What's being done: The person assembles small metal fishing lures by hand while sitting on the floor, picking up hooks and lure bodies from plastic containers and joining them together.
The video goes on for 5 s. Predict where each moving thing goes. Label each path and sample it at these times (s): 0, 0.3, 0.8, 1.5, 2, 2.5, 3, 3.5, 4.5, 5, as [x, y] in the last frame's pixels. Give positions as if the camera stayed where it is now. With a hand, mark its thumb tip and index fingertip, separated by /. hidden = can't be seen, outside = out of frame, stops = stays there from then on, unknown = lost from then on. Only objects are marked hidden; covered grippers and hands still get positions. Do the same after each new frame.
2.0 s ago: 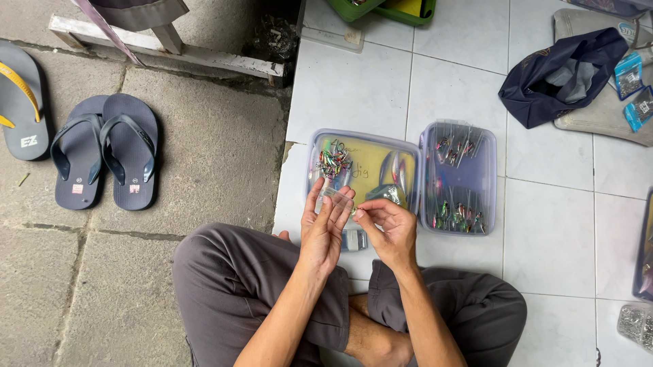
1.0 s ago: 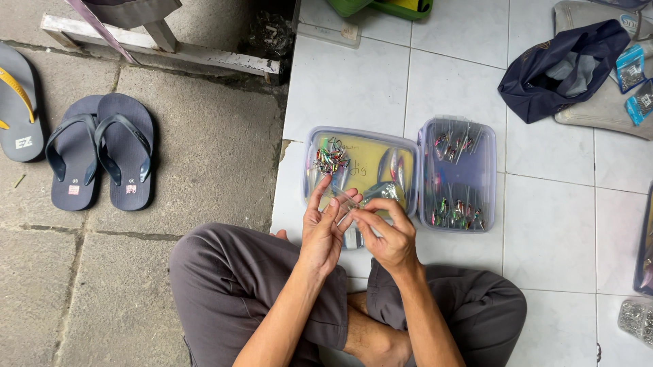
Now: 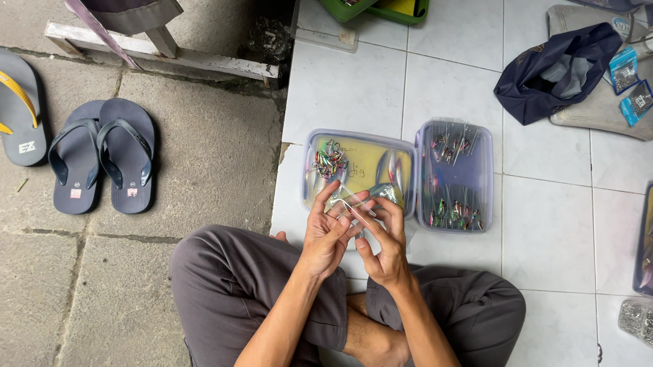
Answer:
small clear plastic sleeve: [352, 206] [353, 205] [415, 191] hidden hidden hidden hidden hidden hidden hidden
small metal jig lure: [341, 201] [341, 199] [396, 193] hidden hidden hidden hidden hidden hidden hidden
small clear plastic sleeve: hidden hidden hidden hidden [386, 195] [386, 217] [381, 218] [385, 221] [385, 227] [384, 230]
left hand: [350, 218]/[338, 183] [348, 213]/[337, 180] [358, 212]/[335, 179] [351, 205]/[344, 194] [353, 207]/[347, 199] [379, 222]/[382, 214] [381, 223]/[386, 214] [385, 230]/[393, 220] [390, 235]/[392, 227] [391, 241]/[391, 229]
right hand: [360, 236]/[357, 207] [367, 240]/[359, 206] [431, 194]/[449, 179] [411, 183]/[413, 178] [388, 195]/[393, 197] [393, 212]/[391, 207] [384, 223]/[380, 212] [383, 225]/[385, 215] [387, 226]/[386, 222] [386, 229]/[385, 226]

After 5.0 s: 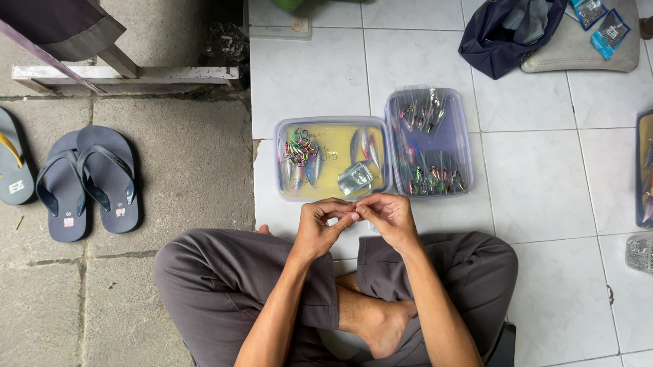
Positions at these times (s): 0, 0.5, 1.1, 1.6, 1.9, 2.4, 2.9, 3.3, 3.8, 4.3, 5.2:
small clear plastic sleeve: [354, 207] [355, 206] [349, 203] [343, 202] [343, 203] [346, 200] [345, 200] [343, 199] [343, 199] [340, 201] [334, 215]
left hand: [360, 216]/[358, 205] [358, 213]/[359, 206] [353, 205]/[350, 199] [347, 205]/[345, 203] [346, 204]/[345, 203] [349, 200]/[347, 200] [350, 202]/[346, 200] [349, 201]/[346, 199] [349, 200]/[347, 200] [339, 203]/[341, 202] [348, 217]/[345, 219]
right hand: [357, 206]/[357, 203] [355, 205]/[354, 203] [353, 201]/[349, 198] [349, 209]/[344, 201] [349, 211]/[344, 202] [352, 207]/[345, 198] [352, 206]/[345, 197] [351, 208]/[345, 199] [351, 207]/[345, 198] [347, 209]/[341, 196] [354, 210]/[346, 200]

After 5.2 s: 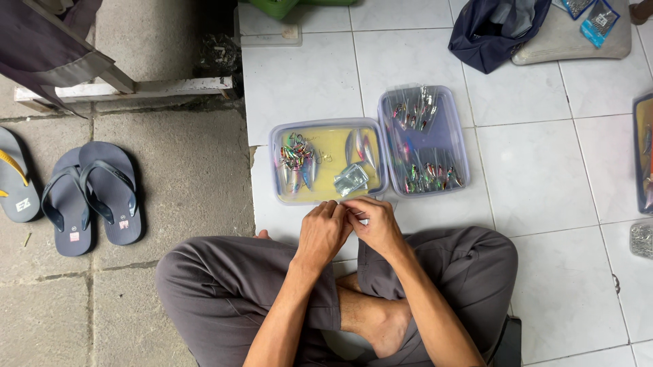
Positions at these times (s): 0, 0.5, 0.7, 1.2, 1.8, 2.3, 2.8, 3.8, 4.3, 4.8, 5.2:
small clear plastic sleeve: [329, 217] [327, 224] [329, 217] [322, 225] [334, 211] [336, 213] [326, 217] [324, 222] [337, 203] [324, 199] [315, 218]
left hand: [344, 218]/[341, 220] [308, 192]/[312, 186] [298, 190]/[310, 188] [301, 189]/[311, 187] [331, 198]/[324, 189] [322, 195]/[316, 181] [298, 189]/[309, 186] [306, 187]/[317, 190] [336, 201]/[331, 184] [327, 198]/[321, 179] [280, 189]/[306, 183]
right hand: [349, 211]/[340, 202] [324, 221]/[326, 216] [327, 225]/[337, 208] [325, 223]/[328, 232] [338, 211]/[339, 214] [336, 212]/[345, 213] [321, 218]/[331, 210] [330, 216]/[329, 218] [340, 207]/[358, 212] [326, 228]/[328, 202] [313, 235]/[310, 217]

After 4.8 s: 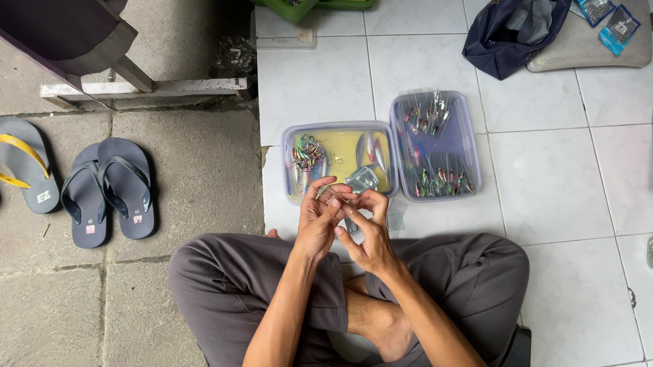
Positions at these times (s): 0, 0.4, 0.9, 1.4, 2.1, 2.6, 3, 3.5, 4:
small clear plastic sleeve: [336, 199] [326, 217] [315, 222] [312, 219] [316, 215] [317, 216] [321, 200] [317, 200] [306, 197]
left hand: [338, 198]/[333, 179] [292, 187]/[317, 182] [286, 189]/[313, 199] [281, 188]/[304, 190] [287, 181]/[307, 176] [293, 186]/[307, 186] [312, 186]/[303, 172] [308, 195]/[299, 181] [299, 195]/[293, 186]
right hand: [337, 227]/[339, 202] [323, 234]/[321, 216] [314, 259]/[311, 226] [310, 252]/[307, 224] [308, 260]/[308, 212] [314, 256]/[311, 214] [334, 221]/[314, 198] [322, 202]/[315, 200] [306, 200]/[302, 195]

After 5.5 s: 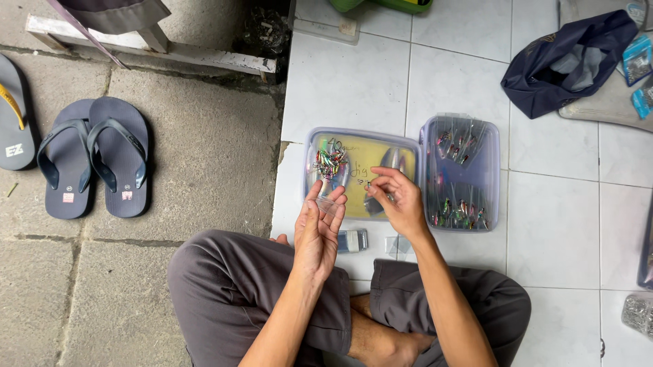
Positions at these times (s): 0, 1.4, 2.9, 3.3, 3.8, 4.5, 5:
small clear plastic sleeve: [323, 207] [348, 216] [355, 219] [357, 222] [360, 224] [363, 233] [438, 183]
small blue metal jig lure: [366, 185] [369, 225] [371, 224] [369, 227] [365, 227] [351, 223] [426, 185]
left hand: [311, 200]/[320, 183] [333, 206]/[345, 189] [350, 211]/[350, 191] [354, 212]/[352, 190] [350, 216]/[350, 186] [350, 234]/[355, 187] [381, 230]/[359, 188]
right hand: [370, 189]/[372, 171] [376, 227]/[378, 220] [375, 232]/[378, 224] [379, 227]/[376, 231] [380, 231]/[380, 237] [378, 244]/[394, 250] [458, 179]/[463, 173]

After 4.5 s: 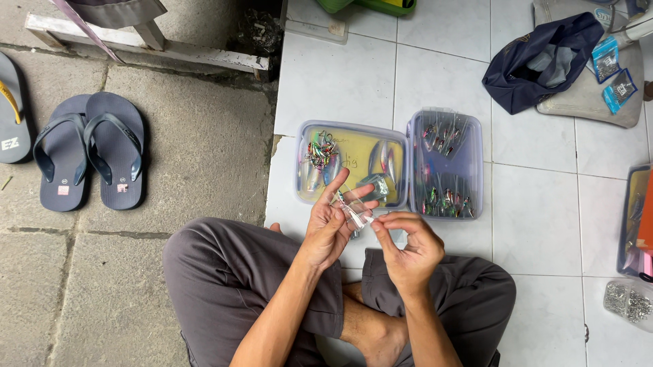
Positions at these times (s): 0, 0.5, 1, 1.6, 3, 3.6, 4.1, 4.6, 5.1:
small clear plastic sleeve: [355, 211] [426, 169] hidden hidden hidden hidden hidden hidden hidden
small blue metal jig lure: [344, 202] [415, 172] hidden hidden hidden hidden hidden hidden hidden
small clear plastic sleeve: hidden hidden hidden [381, 188] [374, 215] [379, 210] [381, 209] [378, 210] [384, 209]
left hand: [343, 211]/[347, 170] [372, 213]/[352, 174] [347, 193]/[336, 180] [349, 195]/[340, 185] [381, 224]/[388, 206] [381, 219]/[385, 202] [383, 219]/[386, 207] [381, 221]/[380, 207] [375, 214]/[377, 215]
right hand: [369, 220]/[384, 225] [444, 165]/[449, 159] [436, 150]/[437, 147] [385, 189]/[389, 189] [375, 215]/[380, 208] [380, 212]/[385, 203] [377, 213]/[384, 203] [377, 214]/[382, 204] [382, 216]/[392, 205]

